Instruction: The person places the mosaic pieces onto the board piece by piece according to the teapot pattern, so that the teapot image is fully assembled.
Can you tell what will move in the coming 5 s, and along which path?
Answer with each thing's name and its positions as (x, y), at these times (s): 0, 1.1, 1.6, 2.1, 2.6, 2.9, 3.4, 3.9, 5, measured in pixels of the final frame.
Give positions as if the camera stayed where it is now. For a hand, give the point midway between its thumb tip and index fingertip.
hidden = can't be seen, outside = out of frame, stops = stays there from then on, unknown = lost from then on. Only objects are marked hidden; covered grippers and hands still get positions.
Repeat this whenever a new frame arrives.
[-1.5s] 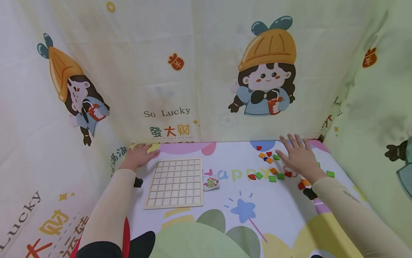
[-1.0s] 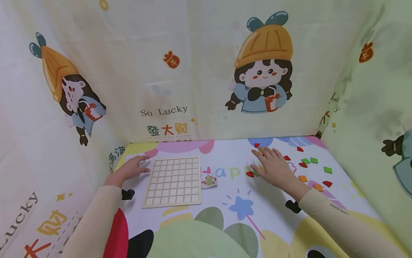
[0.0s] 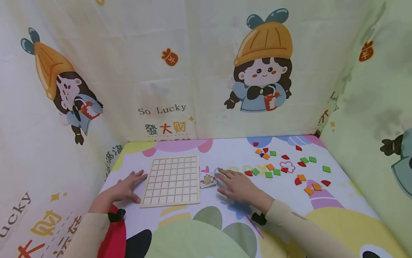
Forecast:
wooden grid board: (172, 181) (175, 181) (181, 180) (187, 178) (193, 177) (197, 177) (201, 177) stops
teapot pattern card: (208, 180) (210, 180) (216, 179) (223, 179) (228, 178) (232, 179) (236, 179) stops
left hand: (143, 190) (145, 190) (152, 189) (158, 187) (164, 186) (168, 185) (172, 183) stops
right hand: (216, 184) (209, 191) (215, 192) (222, 192) (227, 192) (231, 192) (235, 192) (245, 183) (263, 157)

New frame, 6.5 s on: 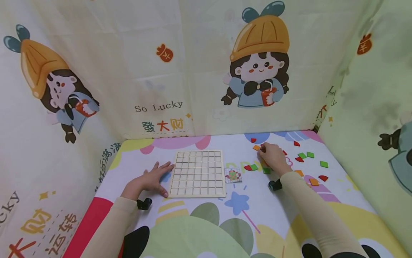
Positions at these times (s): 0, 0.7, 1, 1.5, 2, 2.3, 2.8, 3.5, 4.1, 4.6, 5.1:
blue semicircle tile: (261, 148) (252, 148) (242, 148) (218, 147) (205, 149) (199, 152) (198, 154) (199, 154) (204, 155) stops
right hand: (261, 153) (253, 151) (243, 151) (219, 150) (205, 152) (199, 154) (199, 155) (200, 156) (204, 155) (223, 150) (246, 148)

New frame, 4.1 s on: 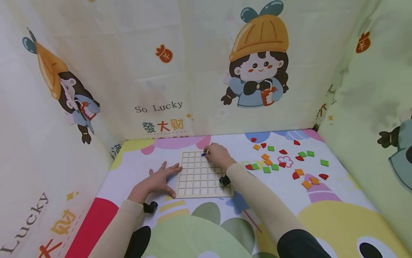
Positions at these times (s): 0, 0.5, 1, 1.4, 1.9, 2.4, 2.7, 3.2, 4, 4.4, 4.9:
red quarter-circle tile: (248, 167) (248, 167) (248, 167) (248, 167) (248, 167) (249, 166) (249, 166) (250, 165) (236, 158) (226, 159) (215, 156)
right hand: (204, 155) (223, 149) (246, 147) (261, 147) (249, 162) (248, 170) (249, 170) (250, 169) (234, 161) (225, 162) (214, 159)

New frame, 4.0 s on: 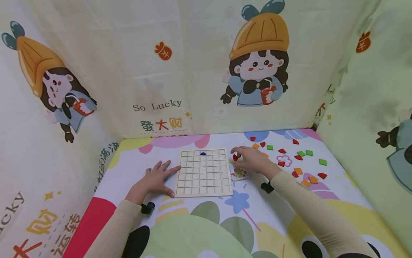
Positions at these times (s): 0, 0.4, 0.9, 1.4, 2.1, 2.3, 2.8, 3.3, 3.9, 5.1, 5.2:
red quarter-circle tile: (236, 158) (225, 158) (214, 155) (205, 155) (196, 158) stops
right hand: (234, 160) (224, 162) (213, 159) (203, 158) (197, 158) (196, 159) (198, 159) (207, 163) (232, 158) (263, 158) (262, 158)

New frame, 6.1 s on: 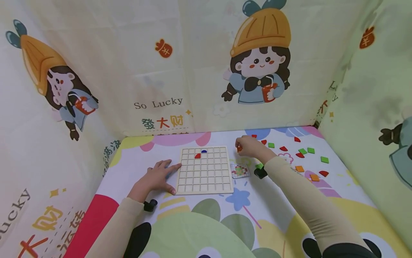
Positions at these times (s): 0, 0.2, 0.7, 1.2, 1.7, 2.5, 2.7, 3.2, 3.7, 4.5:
orange square tile: (239, 149) (234, 149) (222, 150) (209, 150) (204, 151) (204, 154) stops
right hand: (239, 151) (233, 152) (221, 152) (206, 153) (202, 152) (201, 156) (201, 161) (201, 168) (207, 163) (239, 154)

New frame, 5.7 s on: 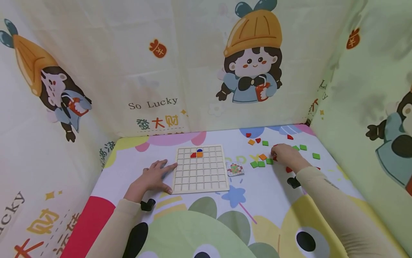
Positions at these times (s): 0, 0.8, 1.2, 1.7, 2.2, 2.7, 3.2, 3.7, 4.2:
red quarter-circle tile: (275, 158) (277, 159) (274, 159) (264, 155) (255, 151) (245, 153) (229, 153) (217, 151) (206, 152)
right hand: (275, 158) (277, 162) (275, 160) (267, 155) (258, 152) (247, 153) (233, 153) (220, 151) (208, 150)

